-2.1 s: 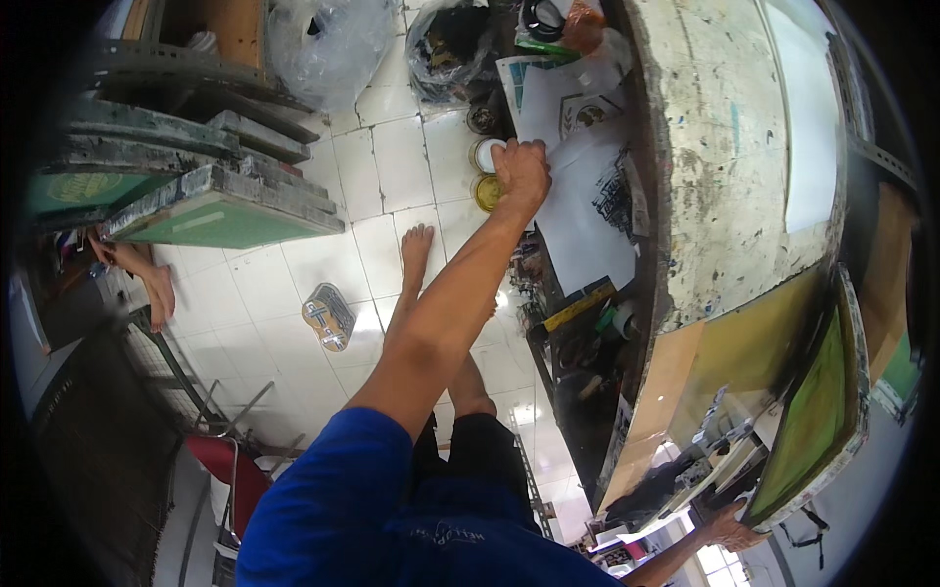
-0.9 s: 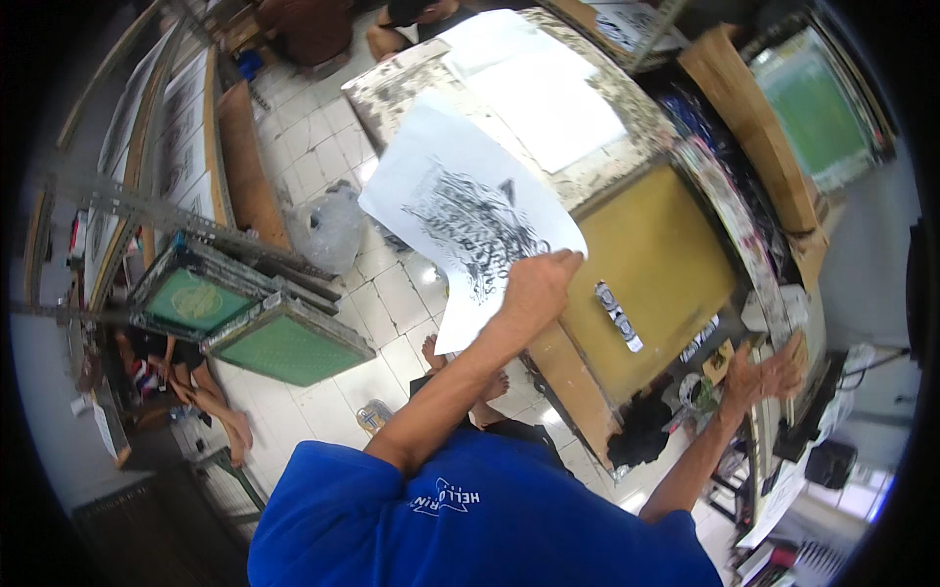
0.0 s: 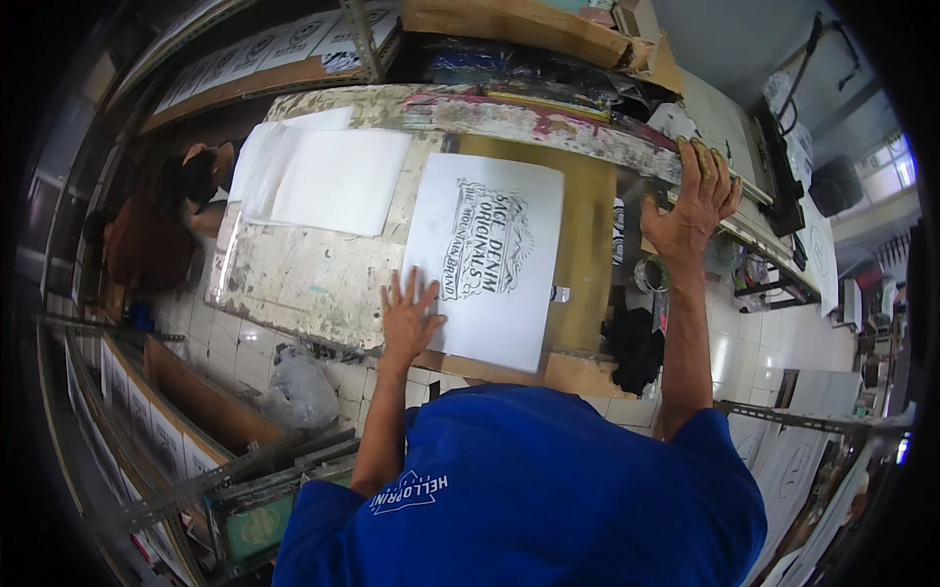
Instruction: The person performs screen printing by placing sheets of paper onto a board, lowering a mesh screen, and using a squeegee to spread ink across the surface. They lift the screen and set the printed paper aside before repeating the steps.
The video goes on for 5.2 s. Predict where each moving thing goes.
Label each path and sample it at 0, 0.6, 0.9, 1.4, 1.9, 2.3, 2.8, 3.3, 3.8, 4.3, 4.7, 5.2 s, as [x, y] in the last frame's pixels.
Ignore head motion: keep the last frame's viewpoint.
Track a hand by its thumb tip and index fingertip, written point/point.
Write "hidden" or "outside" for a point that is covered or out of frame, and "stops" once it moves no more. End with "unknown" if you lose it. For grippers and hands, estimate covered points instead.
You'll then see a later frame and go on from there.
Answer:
paper sheet with black lettering: [485, 257] [537, 255] [528, 288] stops
screen printing frame with yellow mesh: [587, 135] [564, 145] [557, 180] [543, 210] [539, 218] [542, 214] [539, 213] [534, 210] [533, 205] stops
dark squeegee: [546, 97] [546, 97] [546, 97] [546, 97] [546, 97] [546, 97] [546, 97] [532, 103] [529, 116] [526, 115] [525, 130] [526, 121]
black rag: [634, 349] [634, 349] [634, 349] [634, 349] [634, 349] [644, 361] [625, 325] stops
left hand: [442, 316]/[435, 282] [501, 273]/[507, 244] [472, 270]/[427, 221] [461, 304]/[421, 266] [459, 311]/[421, 274] [462, 309]/[421, 270] [468, 312]/[424, 271] [475, 318]/[429, 274] stops
right hand: [652, 192]/[684, 139] [638, 227]/[669, 188] [616, 278]/[631, 250] [587, 330]/[604, 302] [640, 317]/[670, 299] [645, 369]/[667, 367] [652, 273]/[679, 255] [555, 123]/[546, 95] [548, 138]/[539, 124] [548, 138]/[538, 126] [544, 154]/[534, 143] [550, 143]/[538, 130]

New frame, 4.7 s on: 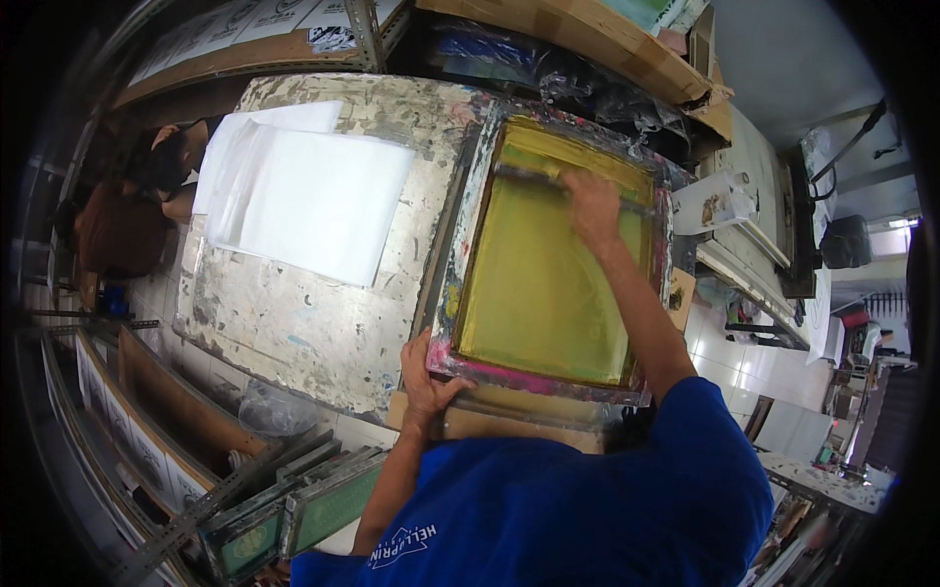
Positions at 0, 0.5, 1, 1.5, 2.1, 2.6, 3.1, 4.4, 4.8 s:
screen printing frame with yellow mesh: [554, 255] [554, 254] [553, 255] [557, 256] [564, 257] [557, 255] [556, 254] [591, 274] [645, 225]
dark squeegee: [570, 188] [573, 175] [568, 193] [571, 246] [559, 359] [558, 313] [578, 179] [594, 355] [702, 221]
left hand: [478, 387]/[427, 333] [479, 385]/[428, 331] [480, 385]/[428, 330] [478, 381]/[427, 326] [478, 372]/[430, 321] [472, 374]/[433, 329] [474, 381]/[432, 330] [498, 341]/[429, 283] [487, 326]/[446, 307]
right hand: [575, 194]/[565, 179] [583, 181]/[573, 164] [577, 200]/[566, 181] [573, 248]/[561, 228] [550, 356]/[543, 314] [551, 322]/[548, 279] [577, 189]/[574, 153] [614, 339]/[616, 291] [702, 207]/[712, 142]

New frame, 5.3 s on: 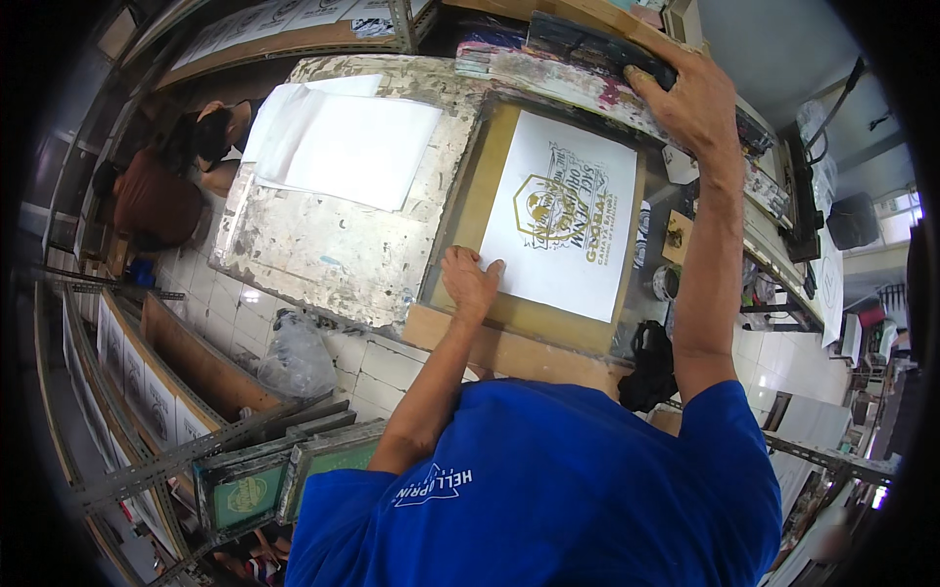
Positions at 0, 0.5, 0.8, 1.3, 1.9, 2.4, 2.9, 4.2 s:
paper sheet with black lettering: [561, 214] [561, 214] [561, 214] [561, 214] [561, 214] [561, 214] [561, 214] [455, 298]
screen printing frame with yellow mesh: [609, 100] [609, 127] [574, 171] [567, 188] [560, 195] [563, 192] [578, 142] [608, 83]
dark squeegee: [632, 66] [639, 96] [572, 218] [559, 266] [584, 144] [594, 143] [594, 146] [629, 31]
left hand: [499, 266]/[474, 257] [504, 230]/[462, 204] [499, 246]/[457, 198] [481, 293]/[452, 253] [484, 299]/[452, 258] [485, 296]/[450, 252] [493, 178]/[450, 142] [400, 389]/[388, 373]
right hand: [634, 72]/[639, 38] [625, 103]/[630, 66] [579, 227]/[584, 189] [552, 277]/[549, 234] [577, 156]/[577, 123] [599, 155]/[603, 125] [617, 171]/[609, 120] [646, 39]/[636, 9]

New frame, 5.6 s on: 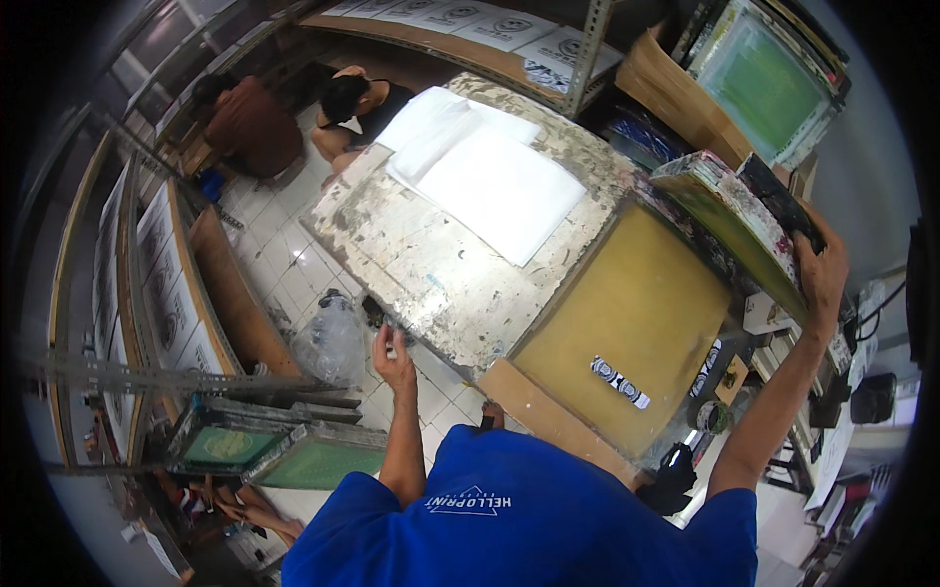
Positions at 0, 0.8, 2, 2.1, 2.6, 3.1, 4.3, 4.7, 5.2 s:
screen printing frame with yellow mesh: [734, 227] [732, 222] [730, 218] [732, 217] [738, 215] [761, 234] [757, 252] [750, 247] [698, 298]
dark squeegee: [783, 203] [779, 212] [778, 211] [780, 211] [779, 205] hidden hidden hidden [685, 334]
white sheet with gold logo print: [502, 194] [501, 187] [598, 279] [599, 281] [625, 297] [635, 306] [649, 327] [649, 325] hidden
left hand: [404, 334]/[392, 325] [522, 256]/[516, 250] [608, 336]/[622, 309] [610, 338]/[624, 310] [631, 359]/[648, 329] [629, 363]/[648, 329] [636, 371]/[655, 344] [632, 354]/[650, 325] [598, 330]/[574, 261]
right hand: [800, 236]/[803, 202] [799, 250]/[804, 214] [802, 246]/[805, 208] [802, 247]/[805, 209] [803, 242]/[805, 205] [800, 225]/[800, 198] [799, 221]/[798, 198] [796, 225]/[792, 201] [690, 354]/[706, 326]

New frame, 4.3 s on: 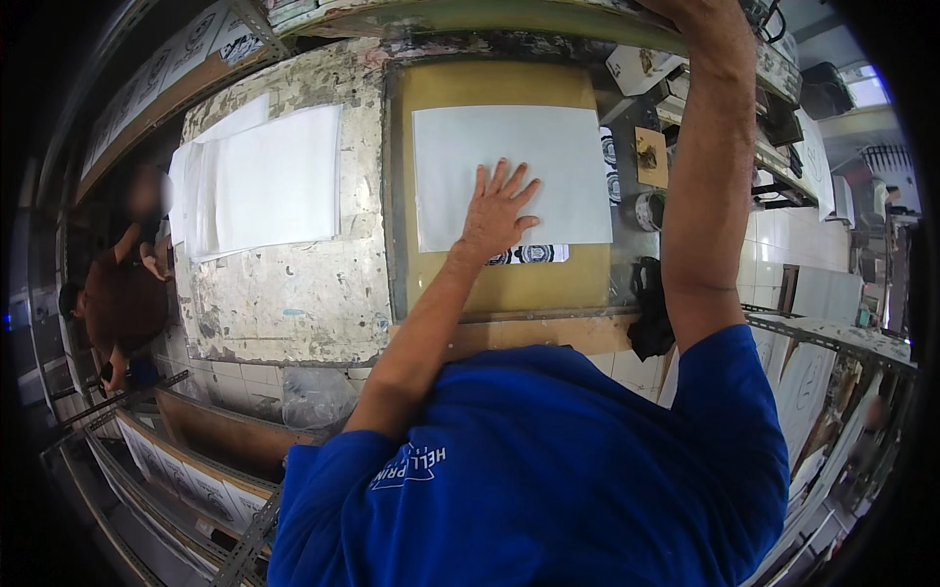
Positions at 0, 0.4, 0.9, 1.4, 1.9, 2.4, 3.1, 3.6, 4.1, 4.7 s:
screen printing frame with yellow mesh: [536, 18] [517, 20] [513, 127] [510, 150] stops
dark squeegee: hidden hidden [521, 190] [518, 91] [503, 40] [498, 45] [526, 245] [525, 234] [519, 109] [517, 90]
left hand: [537, 223]/[536, 183] [516, 214]/[512, 171] [431, 250]/[357, 202] [453, 295]/[402, 256] [456, 299]/[403, 257] [454, 297]/[404, 258] [452, 288]/[402, 250] [449, 287]/[409, 248] [449, 296]/[411, 256] [449, 294]/[406, 256]
right hand: outside outside [549, 207]/[541, 163] [526, 105]/[509, 83] [508, 52]/[491, 36] [505, 57]/[484, 40] [533, 249]/[511, 226] [523, 250]/[497, 208] [513, 127]/[499, 87] [507, 96]/[492, 74]

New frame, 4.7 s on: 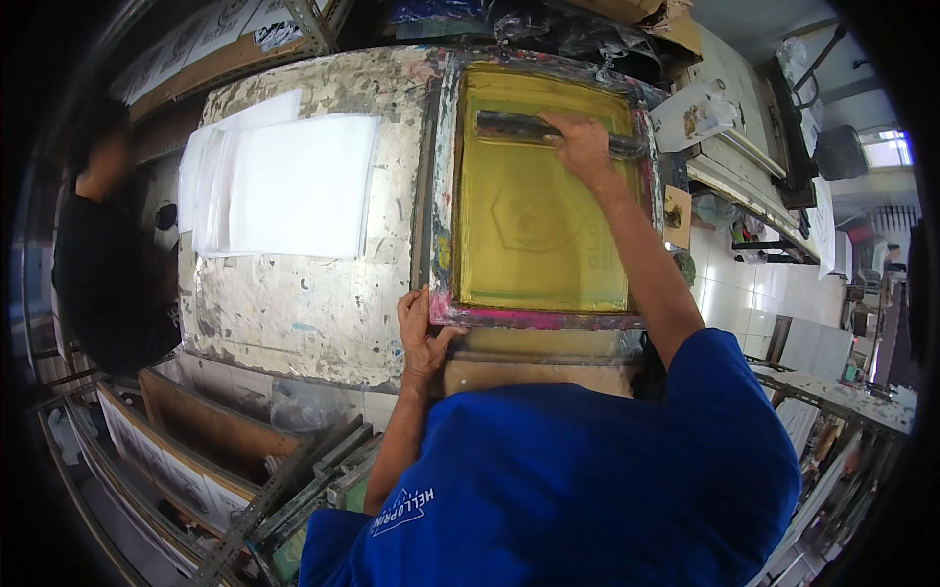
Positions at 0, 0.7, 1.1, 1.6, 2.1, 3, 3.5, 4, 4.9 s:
screen printing frame with yellow mesh: [546, 194] [570, 200] [619, 162] [635, 132] [634, 118] [600, 87] [572, 82] [567, 75] [573, 85]
dark squeegee: [561, 134] [561, 292] [614, 92] [612, 56] [598, 43] [624, 29] stops
white sheet with gold logo print: hidden hidden [583, 262] [552, 226] [554, 225] [412, 177] [294, 244] [275, 272] [272, 277]
left hand: [466, 329]/[428, 287] [462, 310]/[413, 269] [431, 213]/[392, 190] [454, 255]/[437, 252] [466, 245]/[452, 230] [291, 211]/[272, 193] [219, 298]/[204, 295] [206, 331]/[191, 337] [358, 218]/[352, 213]
right hand: [550, 138]/[539, 113] [560, 308]/[563, 268] [633, 143]/[653, 65] [641, 91]/[655, 31] [640, 74]/[655, 26] [650, 68]/[663, 14] [661, 73]/[676, 13] [666, 72]/[672, 14] [659, 74]/[671, 11]

